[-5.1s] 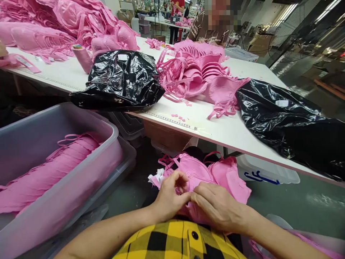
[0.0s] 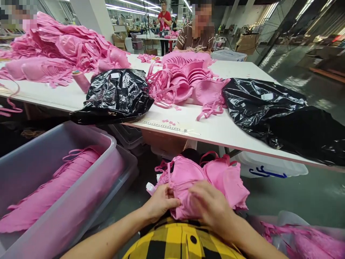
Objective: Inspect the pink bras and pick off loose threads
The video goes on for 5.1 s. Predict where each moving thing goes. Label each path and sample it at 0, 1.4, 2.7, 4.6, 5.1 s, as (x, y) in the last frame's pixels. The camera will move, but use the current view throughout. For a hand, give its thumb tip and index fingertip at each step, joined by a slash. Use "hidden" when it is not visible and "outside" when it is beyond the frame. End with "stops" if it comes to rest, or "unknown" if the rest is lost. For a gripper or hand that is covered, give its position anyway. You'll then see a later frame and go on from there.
left hand: (186, 205)/(184, 196) (182, 184)/(177, 181) (186, 174)/(186, 173) unknown
right hand: (194, 196)/(188, 193) (207, 179)/(201, 171) (205, 176)/(204, 180) unknown

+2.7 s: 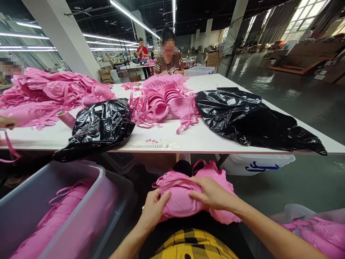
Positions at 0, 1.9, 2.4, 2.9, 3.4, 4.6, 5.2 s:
pink oval foam pad: hidden hidden hidden (177, 182) (209, 209) (218, 219) (233, 215)

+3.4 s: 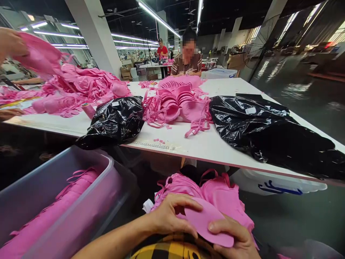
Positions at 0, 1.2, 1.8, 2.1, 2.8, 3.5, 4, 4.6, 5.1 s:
pink bra: (201, 198) (201, 198) (201, 198) (201, 198) (205, 209) (206, 211) (205, 210) (206, 209) (204, 213)
pink oval foam pad: (208, 222) (217, 234) (234, 234) (238, 226) (260, 207) (263, 204) hidden hidden hidden
left hand: (200, 251)/(203, 213) (206, 241)/(220, 234) (223, 225)/(224, 228) (238, 229)/(234, 227) (232, 203)/(234, 209) (236, 207)/(243, 211) (242, 202)/(245, 200) (248, 198)/(243, 200) (245, 214)/(238, 213)
right hand: (217, 249)/(211, 234) (212, 228)/(205, 227) (229, 231)/(223, 223) (246, 233)/(238, 232) (275, 219)/(262, 211) (280, 220)/(263, 212) (267, 216)/(258, 218) (261, 209)/(254, 210) (259, 211)/(253, 210)

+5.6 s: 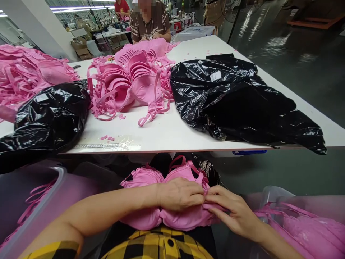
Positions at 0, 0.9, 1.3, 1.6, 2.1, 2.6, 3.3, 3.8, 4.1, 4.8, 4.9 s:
left hand: (200, 203)/(199, 203) (193, 201)/(197, 203) (193, 201)/(198, 202) (198, 205)/(197, 206) (201, 205)/(197, 204) (196, 201)/(195, 197) (196, 200)/(186, 198) (197, 192)/(191, 200) (196, 191)/(189, 200) (193, 208)/(196, 215) (194, 211)/(193, 221)
right hand: (209, 205)/(200, 202) (211, 203)/(203, 203) (218, 205)/(205, 202) (209, 204)/(203, 209) (202, 204)/(203, 197) (199, 207)/(204, 207) (197, 208)/(198, 212) (195, 205)/(199, 207) (193, 210)/(197, 212) (195, 207)/(200, 205) (194, 207)/(198, 204)

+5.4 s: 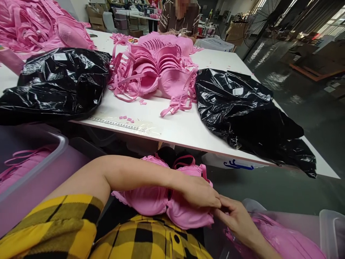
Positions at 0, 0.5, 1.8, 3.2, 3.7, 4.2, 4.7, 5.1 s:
pink bra: (169, 197) (171, 201) (172, 202) (173, 199) (174, 195) (175, 192) (173, 197) (170, 197)
left hand: (206, 207)/(204, 212) (218, 225)/(212, 226) (206, 211)/(189, 205) (204, 210)/(198, 196) (192, 197)/(195, 188) (207, 186)/(199, 187) (212, 181)/(195, 182) (219, 179)/(204, 181)
right hand: (209, 211)/(210, 214) (207, 222)/(207, 223) (208, 234)/(196, 216) (213, 205)/(213, 216) (208, 204)/(211, 215) (217, 198)/(217, 195) (220, 199)/(216, 197) (223, 197)/(220, 198)

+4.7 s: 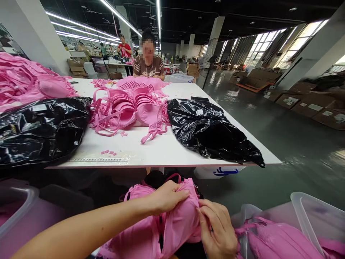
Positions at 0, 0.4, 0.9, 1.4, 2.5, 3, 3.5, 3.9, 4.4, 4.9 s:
pink bra: (161, 223) (158, 224) (156, 230) (158, 232) (157, 231) (158, 230) (161, 230) (161, 228) (156, 234) (156, 234)
left hand: (192, 194)/(179, 200) (196, 191)/(183, 195) (194, 193)/(180, 202) (180, 218)/(178, 226) (169, 229)/(159, 241) (174, 238)/(161, 243) (182, 238)/(178, 221) (181, 230)/(183, 214) (185, 228)/(181, 218) (186, 230)/(179, 230)
right hand: (202, 210)/(198, 209) (203, 208)/(202, 210) (195, 216)/(196, 209) (193, 232)/(199, 231) (184, 238)/(189, 232) (189, 248)/(188, 236) (194, 243)/(191, 248) (203, 236)/(200, 234) (196, 233)/(197, 237) (195, 221)/(195, 228)

